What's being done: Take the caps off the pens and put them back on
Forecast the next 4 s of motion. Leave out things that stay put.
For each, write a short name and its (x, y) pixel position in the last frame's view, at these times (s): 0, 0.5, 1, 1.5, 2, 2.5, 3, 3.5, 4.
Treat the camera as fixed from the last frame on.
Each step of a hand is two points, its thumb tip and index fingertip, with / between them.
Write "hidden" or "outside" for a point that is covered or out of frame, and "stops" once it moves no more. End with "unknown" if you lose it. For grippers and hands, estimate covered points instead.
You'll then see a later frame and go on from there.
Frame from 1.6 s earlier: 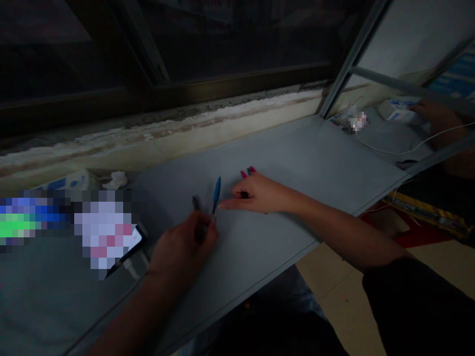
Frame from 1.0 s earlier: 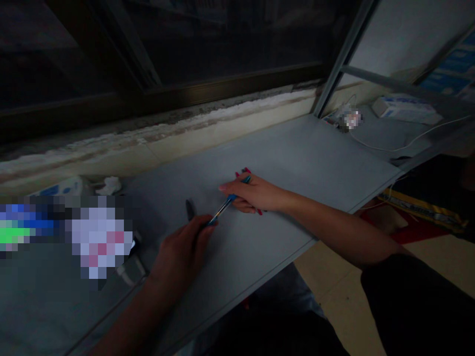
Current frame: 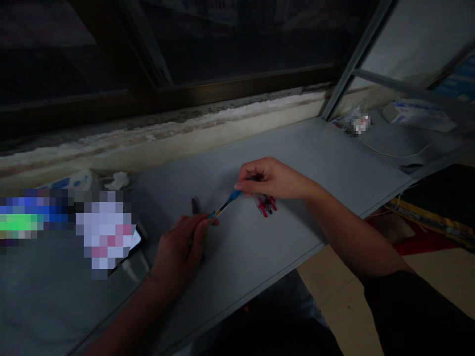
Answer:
blue pen: (224, 206) (225, 203) (229, 195) (224, 203) (224, 207) (225, 205) (223, 208) (226, 207) (235, 226)
left hand: (206, 222)/(215, 226) (212, 223)/(220, 222) (217, 225)/(222, 228) (212, 224)/(219, 226) (209, 222)/(214, 226) (208, 221)/(214, 226) (208, 220)/(214, 224) (221, 228)/(222, 211) (243, 267)/(244, 252)
right hand: (234, 192)/(244, 191) (237, 187)/(239, 182) (242, 165)/(243, 162) (235, 183)/(235, 180) (235, 187)/(246, 193) (243, 185)/(248, 183) (236, 186)/(260, 196) (229, 178)/(244, 191) (223, 200)/(242, 198)

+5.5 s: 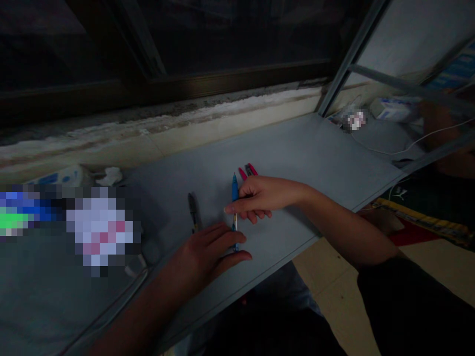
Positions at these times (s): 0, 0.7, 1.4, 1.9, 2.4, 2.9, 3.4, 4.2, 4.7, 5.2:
blue pen: (235, 213) (231, 212) (254, 201) stops
black pen with gray grip: (195, 216) (195, 216) (197, 217) (235, 216) (236, 211) (227, 203) (230, 199) (229, 216) (217, 202) (217, 196)
left hand: (248, 257)/(245, 244) (247, 257)/(244, 246) (201, 218)/(200, 205) (222, 237)/(223, 222) (223, 227)/(226, 240) (220, 224)/(225, 206) (206, 227)/(221, 211) (213, 224)/(219, 245) (202, 212)/(208, 226) (201, 209)/(208, 219)
right hand: (221, 219)/(247, 221) (221, 206)/(242, 206) (228, 189)/(244, 189) (214, 221)/(230, 230) (226, 198)/(257, 202) (214, 185)/(249, 200) (216, 176)/(253, 198) (219, 202)/(251, 207) (230, 192)/(234, 188) (230, 184)/(231, 174)

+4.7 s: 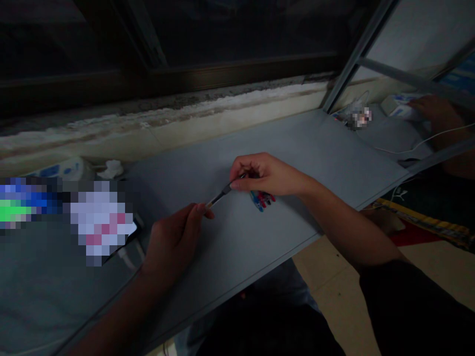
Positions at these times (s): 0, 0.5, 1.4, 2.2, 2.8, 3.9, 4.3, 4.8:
black pen with gray grip: (217, 198) (218, 192) (228, 191) (220, 193) (221, 197) (241, 199) (243, 211) (241, 207)
left hand: (202, 207)/(208, 222) (201, 204)/(209, 215) (222, 218)/(224, 223) (213, 210)/(216, 212) (212, 210)/(215, 213) (236, 243)/(247, 238) (239, 248)/(255, 240) (241, 241)/(252, 230)
right hand: (231, 188)/(235, 183) (231, 179)/(233, 169) (239, 160)/(240, 147) (235, 190)/(232, 172) (235, 178)/(242, 177) (227, 172)/(246, 181) (223, 183)/(246, 186) (222, 175)/(239, 184)

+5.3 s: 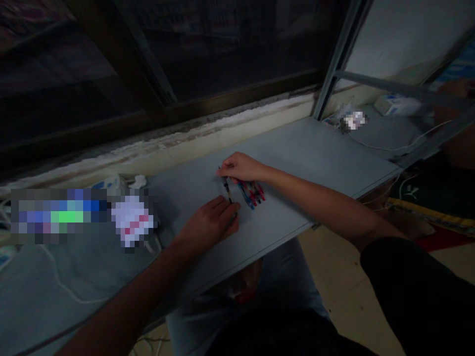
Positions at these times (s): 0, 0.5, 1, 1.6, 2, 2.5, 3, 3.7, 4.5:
blue pen: (246, 196) (246, 196) (246, 196) (246, 196) (228, 192) (209, 187) (211, 191) (221, 212) (221, 212)
black pen with gray grip: (229, 194) (227, 191) (225, 194) (223, 198) (224, 198) (209, 193) (209, 196) (217, 223) (217, 223)
red pen: (260, 190) (260, 190) (250, 187) (243, 189) (238, 188) (226, 195) (230, 195) (224, 180) (217, 180)
red pen: (251, 194) (251, 194) (251, 194) (235, 191) (234, 191) (217, 189) (217, 192) (227, 210) (227, 210)
black pen: (255, 192) (255, 192) (255, 192) (240, 191) (238, 192) (225, 202) (224, 197) (230, 205) (230, 205)
left hand: (238, 216)/(242, 210) (238, 212)/(242, 205) (235, 214)/(240, 209) (232, 217)/(238, 217) (233, 219)/(238, 217) (225, 206)/(226, 208) (240, 222)/(233, 205) (239, 217)/(233, 205) (218, 197)/(224, 212)
right hand: (216, 173)/(231, 178) (245, 164)/(257, 170) (241, 181)/(253, 185) (235, 185)/(248, 186) (232, 185)/(246, 188) (229, 193)/(230, 191) (233, 197)/(225, 183) (224, 181)/(230, 175) (218, 173)/(241, 183)

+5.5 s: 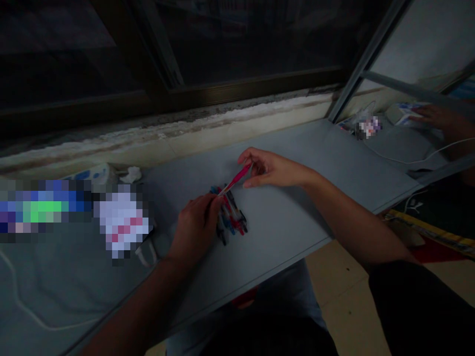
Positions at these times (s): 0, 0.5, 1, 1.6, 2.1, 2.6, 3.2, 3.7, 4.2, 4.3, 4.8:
red pen: (230, 185) (236, 191) (249, 177) (241, 184) (239, 187) (241, 188) (257, 197) stops
left hand: (220, 200)/(222, 207) (232, 208)/(233, 209) (229, 205)/(229, 204) (227, 203)/(226, 202) (225, 202)/(225, 200) (225, 201)/(225, 199) (254, 234)/(260, 226) (253, 236)/(259, 229) stops
right hand: (243, 186)/(242, 171) (248, 178)/(244, 166) (248, 157)/(248, 145) (240, 176)/(248, 171) (241, 172)/(252, 179) (239, 177)/(255, 187) (232, 175)/(254, 182) (230, 183)/(249, 185) (230, 184)/(247, 186) stops

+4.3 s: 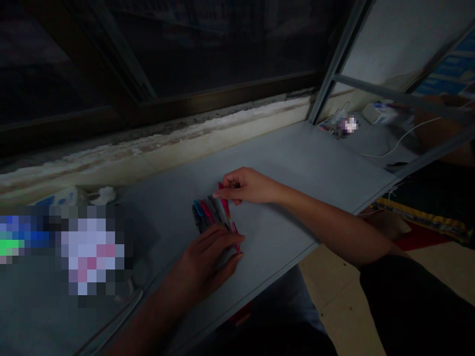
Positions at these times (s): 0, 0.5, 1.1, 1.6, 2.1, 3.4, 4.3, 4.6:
red pen: (229, 217) (228, 215) (231, 213) (230, 213) (232, 214) (251, 225) stops
left hand: (238, 250)/(245, 244) (238, 249)/(246, 244) (240, 247)/(247, 243) (240, 245)/(246, 242) (240, 245)/(247, 242) (238, 235)/(220, 229) (206, 223)/(211, 224) (216, 222)/(211, 216)
right hand: (209, 200)/(229, 199) (209, 201)/(229, 199) (214, 197)/(233, 196) (217, 195)/(234, 196) (217, 195)/(233, 197) (224, 213)/(234, 214) (210, 171)/(233, 193) (213, 177)/(230, 195)

